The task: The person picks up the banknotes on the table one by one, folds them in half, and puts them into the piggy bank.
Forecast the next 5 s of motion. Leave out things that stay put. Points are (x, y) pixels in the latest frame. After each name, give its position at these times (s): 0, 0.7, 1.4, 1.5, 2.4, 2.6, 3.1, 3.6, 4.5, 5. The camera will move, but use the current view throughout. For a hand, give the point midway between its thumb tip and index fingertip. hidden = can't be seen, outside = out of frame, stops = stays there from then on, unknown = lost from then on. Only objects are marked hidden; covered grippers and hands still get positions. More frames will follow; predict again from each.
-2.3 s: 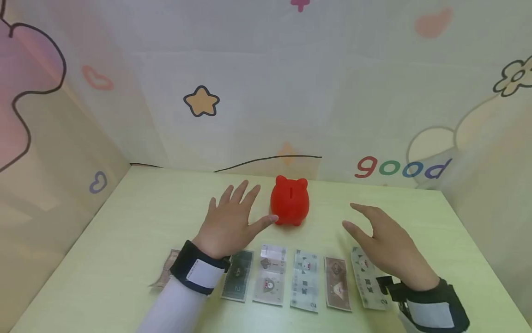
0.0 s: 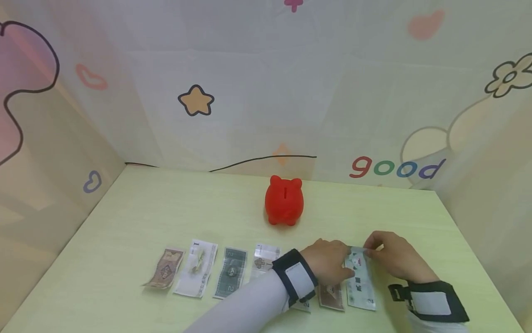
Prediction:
pale green toy banknote: (360, 277) (368, 269) (331, 265) (325, 260) (290, 229) (289, 225) (289, 225) stops
left hand: (351, 258) (352, 258) (315, 235) (310, 235) (283, 216) (281, 214) (280, 212) (279, 213) (280, 212) (284, 215)
right hand: (363, 246) (364, 236) (338, 228) (333, 225) (305, 207) (304, 209) (306, 217) (307, 219) (305, 216) (301, 215)

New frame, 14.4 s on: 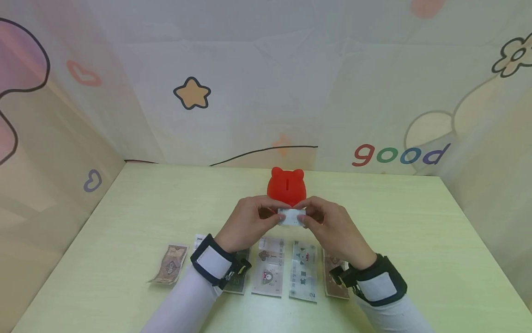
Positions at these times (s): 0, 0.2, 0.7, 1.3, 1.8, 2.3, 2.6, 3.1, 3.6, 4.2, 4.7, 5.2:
left hand: (288, 210) (289, 211) (290, 212) (290, 213) (290, 214) (291, 215) (291, 216) (291, 215) (289, 215) (292, 219) stops

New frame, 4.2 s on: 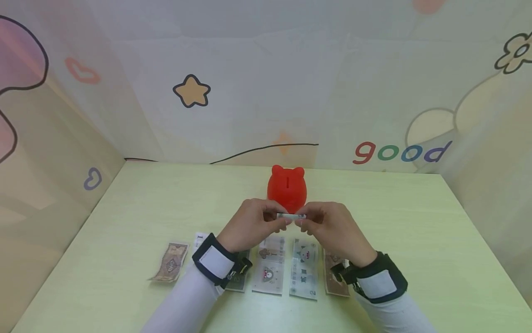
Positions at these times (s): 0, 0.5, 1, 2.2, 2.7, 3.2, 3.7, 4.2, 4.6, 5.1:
pale green toy banknote: (292, 216) (292, 217) (293, 218) (293, 214) (292, 213) (292, 213) (292, 213) (296, 213) (309, 198) (313, 183)
left hand: (292, 217) (291, 218) (292, 219) (292, 219) (291, 218) (290, 218) (292, 218) (291, 218) (288, 201) (292, 183)

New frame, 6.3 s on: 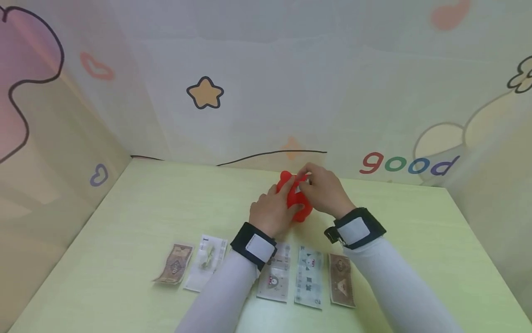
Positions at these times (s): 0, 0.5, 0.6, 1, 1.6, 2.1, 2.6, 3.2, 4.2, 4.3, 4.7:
left hand: (299, 190) (299, 192) (298, 192) (299, 192) (298, 191) (298, 191) (298, 191) (299, 191) (299, 190) (300, 191) (318, 207)
right hand: (300, 181) (297, 179) (297, 179) (301, 177) (300, 184) (300, 186) (299, 188) (300, 188) (310, 197) (315, 200) (335, 215)

